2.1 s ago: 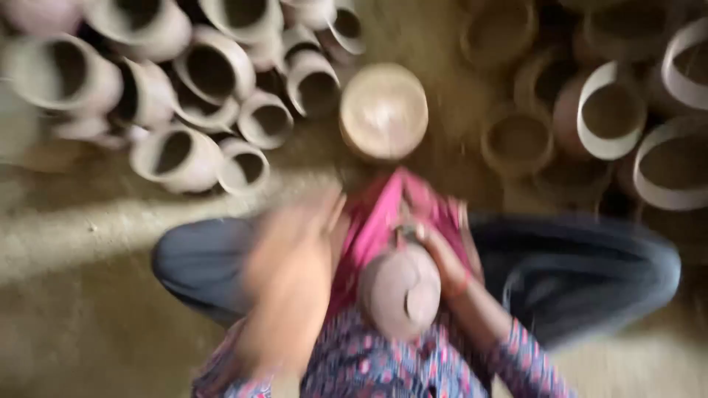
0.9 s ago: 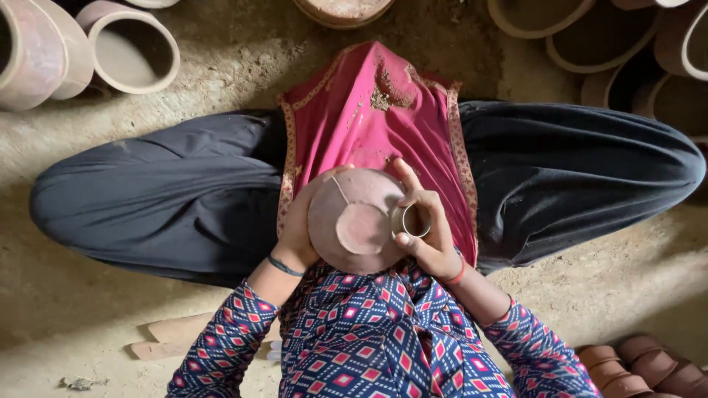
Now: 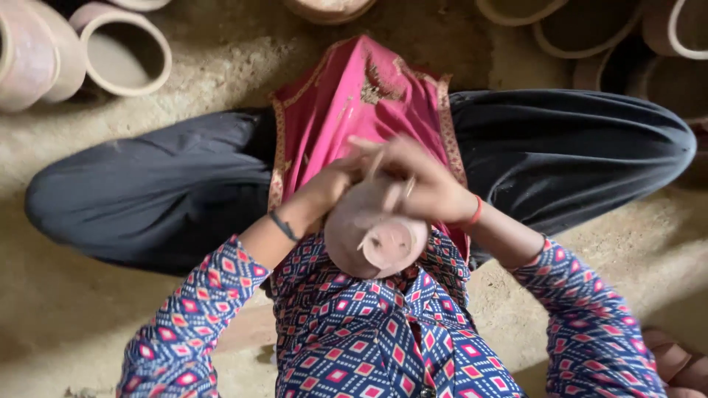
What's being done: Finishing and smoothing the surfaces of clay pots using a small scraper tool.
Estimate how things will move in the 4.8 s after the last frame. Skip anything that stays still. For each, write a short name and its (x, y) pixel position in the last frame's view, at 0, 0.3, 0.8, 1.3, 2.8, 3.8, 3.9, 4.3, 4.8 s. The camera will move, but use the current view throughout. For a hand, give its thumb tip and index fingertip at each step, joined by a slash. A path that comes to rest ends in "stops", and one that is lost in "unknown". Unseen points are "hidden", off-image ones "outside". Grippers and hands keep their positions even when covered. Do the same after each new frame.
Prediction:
small clay pot: (374, 230) (372, 208) (357, 222) (359, 216) (356, 233) (352, 215) (356, 207) (360, 217) (354, 222)
metal ring scraper: (395, 186) (432, 179) (408, 226) (414, 177) (377, 213) (368, 198) (368, 219) (436, 197) (398, 210)
left hand: (366, 181)/(384, 175) (331, 182)/(352, 182) (341, 163)/(368, 165) (353, 174)/(364, 176) (357, 171)/(374, 171) (342, 167)/(357, 176) (345, 168)/(359, 179) (335, 172)/(349, 176) (330, 182)/(347, 187)
right hand: (387, 226)/(367, 196) (426, 183)/(418, 166) (394, 237)/(399, 201) (396, 215)/(385, 190) (370, 226)/(359, 194) (359, 218)/(364, 169) (364, 235)/(360, 196) (426, 222)/(422, 183) (394, 242)/(374, 196)

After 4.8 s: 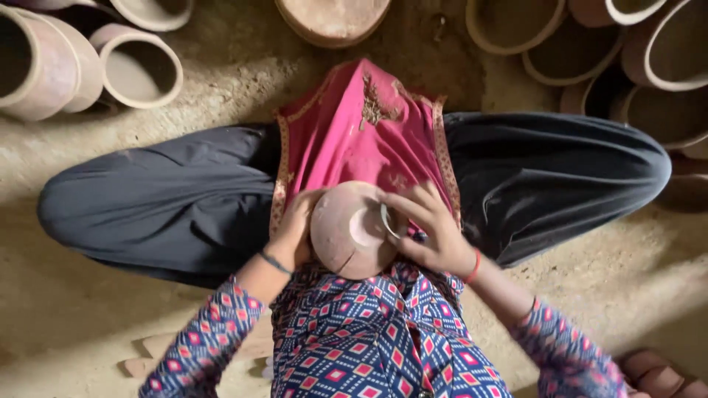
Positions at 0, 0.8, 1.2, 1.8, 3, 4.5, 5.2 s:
small clay pot: (353, 230) (370, 218) (371, 212) (364, 212) (381, 243) (386, 240) (390, 240)
metal ring scraper: (398, 219) (389, 266) (396, 243) (389, 265) (385, 251) (390, 244) (416, 270)
left hand: (331, 190)/(347, 196) (335, 196)/(356, 196) (352, 221)/(354, 203) (318, 188)/(335, 185) (355, 225)/(394, 223) (371, 238)/(387, 209) (366, 206)/(384, 210)
right hand: (393, 250)/(376, 204) (370, 282)/(388, 244) (375, 250)/(401, 213) (371, 259)/(393, 228) (363, 265)/(383, 217) (367, 255)/(388, 211) (399, 275)/(407, 233)

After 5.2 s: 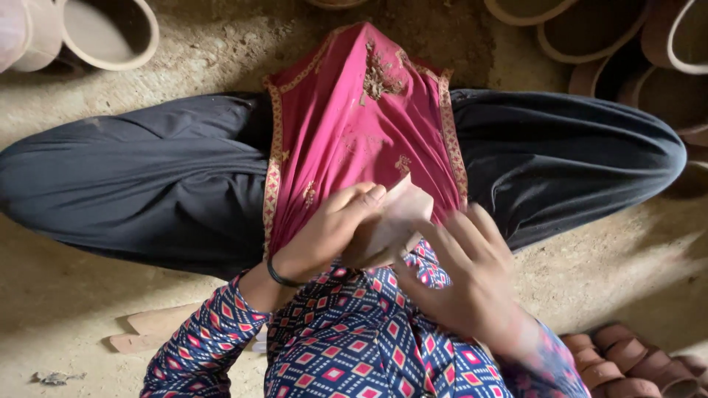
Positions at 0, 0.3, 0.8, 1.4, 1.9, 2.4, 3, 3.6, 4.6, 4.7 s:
small clay pot: (389, 223) (386, 218) (378, 210) (408, 216) (387, 210) (388, 218) (385, 218) (383, 216) (381, 211) (377, 209)
metal ring scraper: (418, 256) (408, 235) (406, 235) (449, 157) (412, 235) (386, 229) (384, 224) (381, 221) (397, 234) (393, 232)
left hand: (364, 186)/(383, 191) (367, 202)/(383, 184) (356, 173)/(375, 177) (386, 236)/(381, 239) (352, 183)/(400, 194) (369, 194)/(397, 200) (369, 190)/(400, 204) (365, 181)/(399, 192) (368, 181)/(381, 186) (366, 171)/(379, 198)
right hand: (400, 261)/(410, 217) (395, 253)/(415, 198) (392, 242)/(413, 203) (448, 173)/(426, 166) (407, 257)/(439, 192) (357, 246)/(387, 194) (352, 246)/(382, 189) (356, 237)/(382, 182) (387, 260)/(400, 210) (377, 253)/(394, 199)

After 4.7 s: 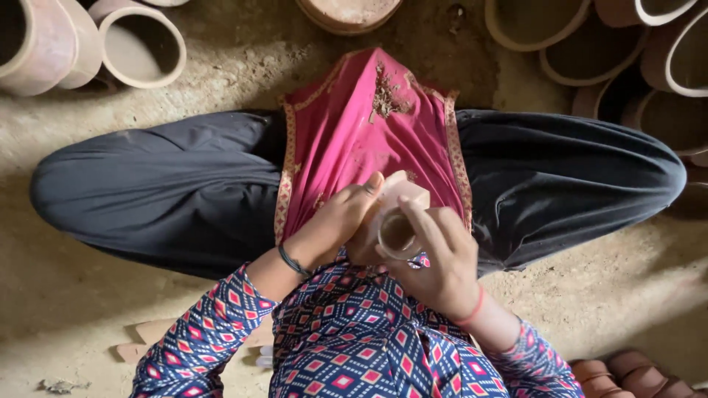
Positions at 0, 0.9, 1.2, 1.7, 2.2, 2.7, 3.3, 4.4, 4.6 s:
small clay pot: (385, 212) (380, 201) (398, 200) (377, 179) (397, 191) (414, 162) (423, 161) (429, 166) (420, 174)
metal ring scraper: (400, 233) (404, 261) (437, 216) (400, 174) (431, 129) (436, 148) (476, 119) (454, 174) (451, 190)
left hand: (375, 175)/(387, 202) (323, 178)/(374, 176) (374, 246)/(353, 210) (367, 181)/(383, 165) (407, 207)/(411, 210) (397, 131)/(415, 119) (433, 170)/(444, 165) (406, 146)/(431, 143) (389, 188)/(405, 171)
right hand: (384, 254)/(402, 201) (374, 261)/(406, 239) (426, 208)/(461, 189) (386, 190)/(404, 140) (427, 146)/(419, 119) (421, 151)/(434, 94) (455, 133)/(474, 104) (423, 175)/(443, 135) (445, 98)/(436, 71)

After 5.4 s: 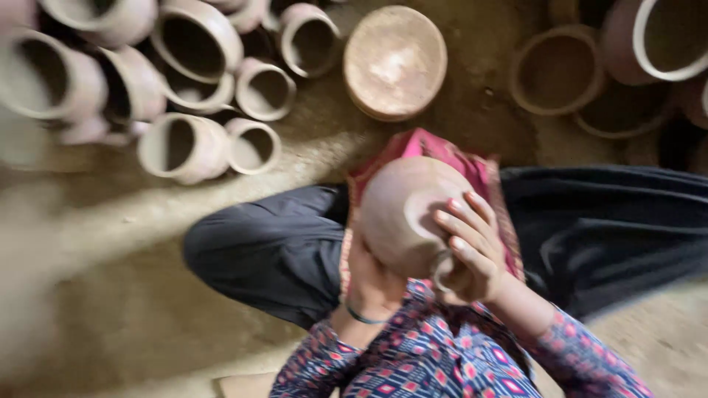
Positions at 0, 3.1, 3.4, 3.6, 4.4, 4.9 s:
small clay pot: (414, 216) (413, 229) (406, 233) (403, 247) (373, 224) (367, 233)
metal ring scraper: (449, 272) hidden hidden hidden (398, 280) (392, 238)
right hand: (442, 272)/(466, 240) (407, 173)/(381, 181) (395, 173)/(374, 180) (393, 175)/(374, 180) (396, 275)/(407, 232) (379, 265)/(393, 217)

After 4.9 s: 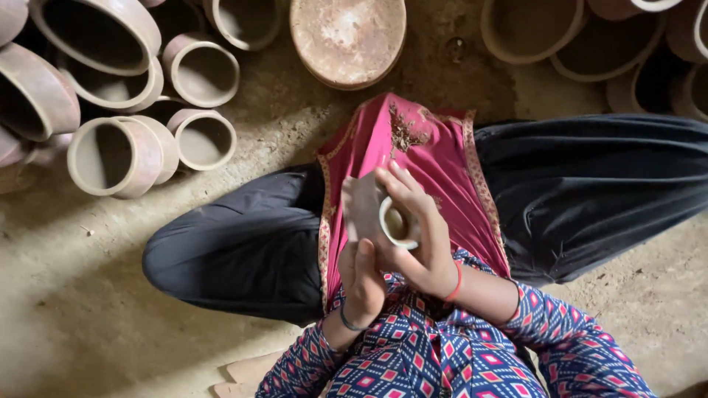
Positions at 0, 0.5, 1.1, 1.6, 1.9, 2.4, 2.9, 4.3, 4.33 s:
small clay pot: (371, 216) (382, 219) (399, 212) (398, 202) (401, 216) (394, 225) (392, 216) (406, 219) (405, 220)
metal ring scraper: (399, 221) (417, 255) (422, 172) (425, 265) (419, 168) (471, 195) (435, 256) (406, 265) (405, 263)
left hand: (358, 238)/(376, 221) (358, 232)/(384, 211) (390, 237)/(388, 214) (349, 209)/(381, 190) (367, 245)/(392, 227) (357, 241)/(344, 202) (345, 213)/(379, 191) (378, 198)/(413, 193) (375, 198)/(415, 193)
right hand: (388, 252)/(399, 198) (391, 274)/(407, 229) (413, 183)/(406, 163) (407, 256)/(422, 226) (401, 187)/(413, 149) (471, 191)/(460, 160) (416, 257)/(440, 216) (393, 286)/(395, 244) (388, 280)/(392, 238)

